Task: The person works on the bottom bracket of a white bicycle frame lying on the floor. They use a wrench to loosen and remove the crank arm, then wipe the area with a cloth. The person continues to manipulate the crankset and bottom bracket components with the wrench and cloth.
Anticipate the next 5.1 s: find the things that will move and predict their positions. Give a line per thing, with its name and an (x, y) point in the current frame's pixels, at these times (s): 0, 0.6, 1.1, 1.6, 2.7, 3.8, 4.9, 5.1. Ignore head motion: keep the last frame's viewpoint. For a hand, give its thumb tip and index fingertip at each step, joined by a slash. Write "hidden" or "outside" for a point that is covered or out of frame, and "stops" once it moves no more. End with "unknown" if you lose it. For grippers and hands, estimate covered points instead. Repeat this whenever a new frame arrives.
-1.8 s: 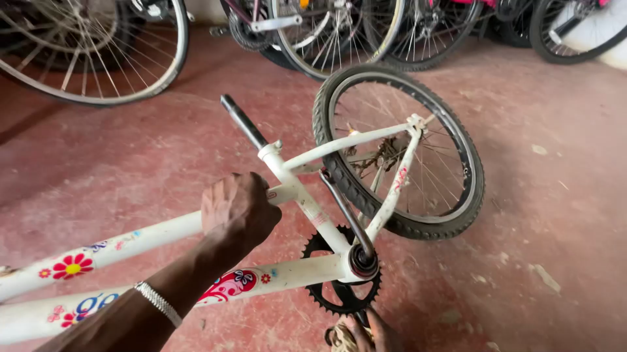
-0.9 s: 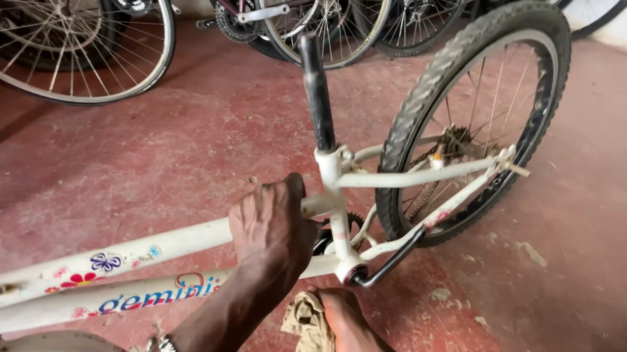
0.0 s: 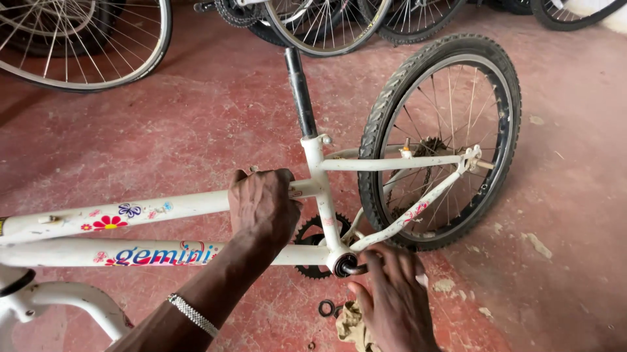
white bicycle frame with rear wheel: (324, 203) (318, 209) (316, 214) (316, 214) (317, 202) stops
crank arm with black chainring: (349, 266) (352, 277) (362, 269) (359, 271) (358, 255) stops
left hand: (287, 198)/(286, 197) (286, 199)/(288, 202) (283, 205)/(282, 209) (288, 293)/(290, 265) (280, 267)/(285, 256) stops
right hand: (353, 286)/(365, 262) (356, 290)/(361, 285) (364, 275)/(363, 272) (360, 282)/(375, 265) (360, 269)/(364, 245) (360, 264)/(373, 256) (362, 265)/(365, 242) (362, 269)/(365, 246)

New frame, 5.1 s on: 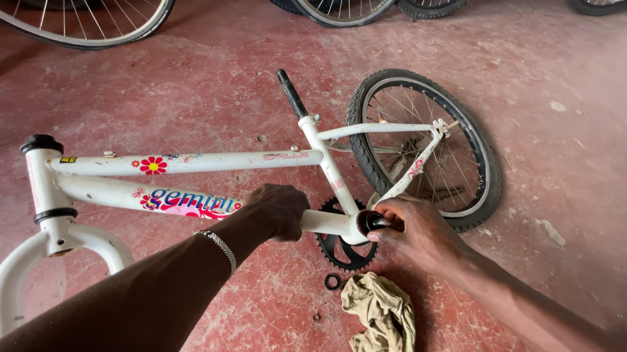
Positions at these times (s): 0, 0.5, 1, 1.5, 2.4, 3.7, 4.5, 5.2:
right hand: (374, 239)/(378, 218) (366, 218)/(389, 235) (368, 235)/(373, 214) (374, 238)/(365, 217) (370, 237)/(369, 208) (367, 234)/(367, 212) (367, 242)/(368, 211) (367, 233)/(371, 214)

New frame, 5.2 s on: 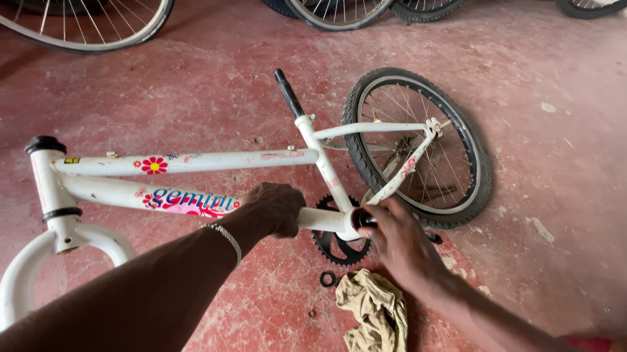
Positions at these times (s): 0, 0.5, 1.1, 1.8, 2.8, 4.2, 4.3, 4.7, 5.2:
beige cloth rag: (373, 309) (378, 310) (406, 270) (464, 276) (392, 250) (386, 255) (385, 258) (388, 251) (387, 230)
right hand: (361, 230)/(365, 212) (398, 296)/(408, 299) (446, 253)/(439, 252) (496, 198)/(529, 220) (373, 218)/(380, 209) (362, 221)/(371, 215) (366, 226)/(358, 215) (361, 221)/(367, 206) (384, 192)/(380, 184)

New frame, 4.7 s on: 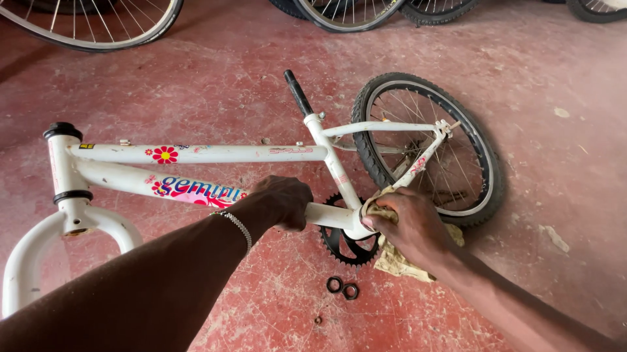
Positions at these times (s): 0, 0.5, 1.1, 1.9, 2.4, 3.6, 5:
beige cloth rag: (400, 254) (399, 233) (425, 275) stops
crank arm with black chainring: (368, 219) (372, 217) (372, 217) (370, 217) (370, 218) (372, 217) (378, 263)
left hand: (293, 220)/(297, 216) (294, 220)/(297, 214) (295, 221)/(298, 214) (292, 221)/(297, 214) (292, 221)/(295, 215) (292, 220)/(296, 217) (308, 242)/(311, 206)
right hand: (371, 223)/(377, 207) (395, 193)/(391, 185) (386, 208)/(389, 208) (366, 227)/(372, 214) (370, 226)/(374, 210) (370, 233)/(375, 211) (449, 219)/(459, 200)

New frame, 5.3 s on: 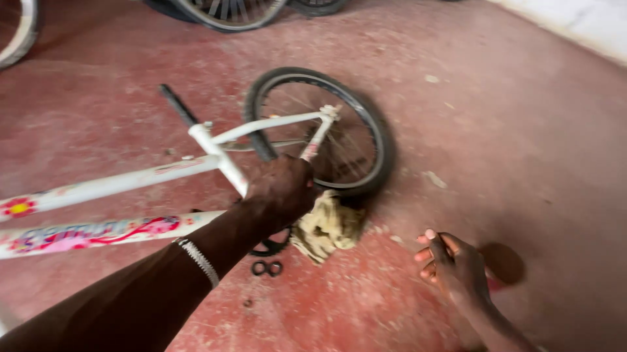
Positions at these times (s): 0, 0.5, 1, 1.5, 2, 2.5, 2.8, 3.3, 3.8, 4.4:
white bicycle frame with rear wheel: (230, 171) (258, 200) (258, 200) (258, 200) (258, 200) (246, 198) (248, 198) (248, 196) stops
flat metal wrench: hidden (522, 328) (537, 318) (572, 227) (334, 267) (347, 293) (344, 297) (351, 285) (352, 279) (314, 244)
black and yellow screwdriver: hidden (458, 345) (436, 327) (415, 309) (441, 266) stops
left hand: (314, 195)/(303, 194) (510, 321)/(486, 319) (491, 343)/outside (445, 293)/(430, 290) (268, 245)/(248, 234) (277, 259)/(271, 252) (274, 269)/(265, 250) (274, 265)/(268, 242) stops
right hand: (432, 235)/(420, 243) (503, 338)/(502, 348) (523, 309)/(496, 333) (607, 195)/(540, 198) (334, 264)/(322, 276) (318, 262)/(308, 280) (307, 278)/(303, 293) (310, 255)/(302, 273) (310, 255)/(305, 274) (322, 241)/(323, 252)

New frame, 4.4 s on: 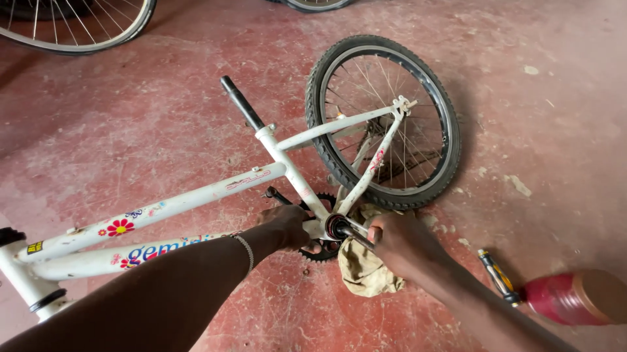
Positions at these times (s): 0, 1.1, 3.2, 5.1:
white bicycle frame with rear wheel: (296, 179) (290, 177) (289, 163) (283, 175)
crank arm with black chainring: (337, 227) (337, 227) (339, 191) (324, 188)
flat metal wrench: (362, 240) (349, 234) hidden hidden
left hand: (318, 251)/(309, 230) (299, 252)/(294, 241) (323, 218)/(309, 207) (300, 222)/(290, 218)

